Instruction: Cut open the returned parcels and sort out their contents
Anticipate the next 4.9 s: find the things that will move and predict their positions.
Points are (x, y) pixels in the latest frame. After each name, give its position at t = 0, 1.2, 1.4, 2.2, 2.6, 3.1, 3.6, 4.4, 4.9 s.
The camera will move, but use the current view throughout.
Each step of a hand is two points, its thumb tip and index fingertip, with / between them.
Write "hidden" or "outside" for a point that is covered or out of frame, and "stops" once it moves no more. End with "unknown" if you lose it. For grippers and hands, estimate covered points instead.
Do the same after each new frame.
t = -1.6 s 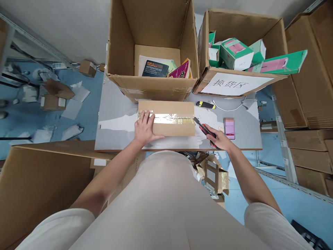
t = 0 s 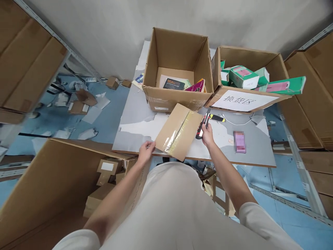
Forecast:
taped cardboard parcel: (178, 132) (183, 131) (181, 126) (180, 125) (180, 126) stops
red and black utility knife: (203, 126) (217, 134) (212, 117) (216, 137) (216, 138) (221, 150) (233, 138) (209, 149) (209, 149)
left hand: (157, 143)/(155, 146) (159, 126)/(157, 124) (160, 137)/(155, 136) (179, 141)/(171, 122) (179, 141)/(169, 124) (179, 142)/(170, 124) (178, 141)/(170, 124) (174, 146)/(172, 134) (173, 148)/(172, 134)
right hand: (202, 124)/(203, 123) (215, 135)/(215, 135) (209, 116)/(208, 115) (215, 139)/(214, 129) (214, 142)/(213, 131) (220, 151)/(215, 141) (233, 143)/(237, 133) (191, 128)/(192, 114) (195, 115)/(196, 114)

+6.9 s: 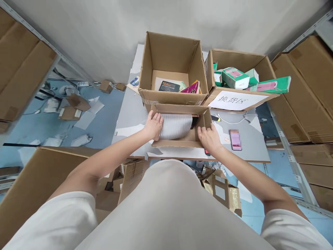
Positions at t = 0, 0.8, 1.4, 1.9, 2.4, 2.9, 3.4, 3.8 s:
taped cardboard parcel: (178, 127) (183, 121) (185, 142) stops
white foam wrap: (175, 126) (172, 126) (171, 125) (173, 117) (156, 143) (108, 147) (119, 143) (104, 152)
black paperback with dragon cover: (195, 123) hidden hidden (189, 91) (170, 92) (158, 82) (182, 93) (194, 98)
left hand: (158, 137)/(164, 118) (159, 145)/(163, 115) (168, 130)/(161, 113) (161, 116)/(157, 113) (144, 126)/(149, 118) (106, 122)/(123, 117) (112, 141)/(109, 141) (117, 128)/(108, 123)
right hand: (202, 134)/(199, 130) (187, 126)/(185, 117) (189, 123)/(187, 124) (203, 95)/(201, 74) (195, 86)/(193, 79) (177, 82)/(180, 75) unknown

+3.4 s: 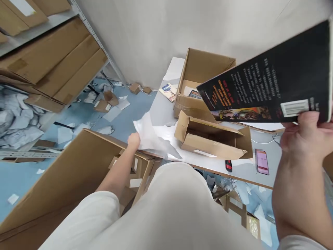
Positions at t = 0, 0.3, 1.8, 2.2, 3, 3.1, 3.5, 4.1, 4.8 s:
black paperback with dragon cover: (225, 101) (234, 108) (213, 128) (215, 129) (209, 126) (209, 126) (215, 132) (200, 122) (211, 114)
left hand: (142, 135)/(140, 135) (158, 124)/(148, 118) (191, 139)/(192, 133) (200, 146)/(204, 144) (187, 139)/(187, 135) (187, 139)/(187, 135) (193, 141)/(200, 144) (181, 137)/(190, 139) (175, 129)/(180, 128)

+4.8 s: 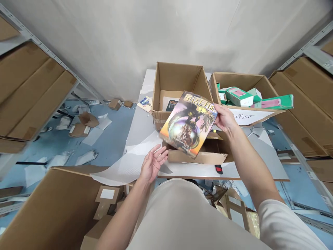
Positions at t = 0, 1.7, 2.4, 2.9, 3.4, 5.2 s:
taped cardboard parcel: (203, 151) (196, 146) outside outside hidden hidden
white foam wrap: (126, 167) (157, 144) (228, 196) (254, 228) (220, 197) hidden
black paperback with dragon cover: (189, 124) (199, 104) stops
left hand: (152, 151)/(159, 147) (166, 146)/(169, 147) (251, 218)/(251, 205) (280, 242)/(286, 236) (203, 167)/(203, 161) outside/(109, 249)
right hand: (213, 105)/(209, 105) (210, 165)/(212, 159) outside outside (242, 182)/(242, 176) (92, 237)/(95, 228)

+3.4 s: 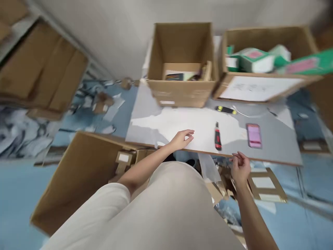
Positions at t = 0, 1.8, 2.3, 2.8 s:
taped cardboard parcel: hidden (117, 194) (51, 193) (113, 112)
left hand: (192, 139)/(194, 133) (119, 195)/(122, 194) unknown
right hand: (234, 157)/(236, 153) (110, 184)/(112, 179) (71, 169)/(69, 155) (132, 93)/(132, 87)

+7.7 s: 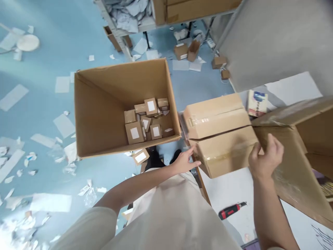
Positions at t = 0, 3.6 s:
cardboard parcel with white label: (134, 133) (123, 104)
left hand: (199, 163)/(194, 146) (115, 115)/(116, 114)
right hand: (255, 143)/(265, 132) (141, 112)/(146, 112)

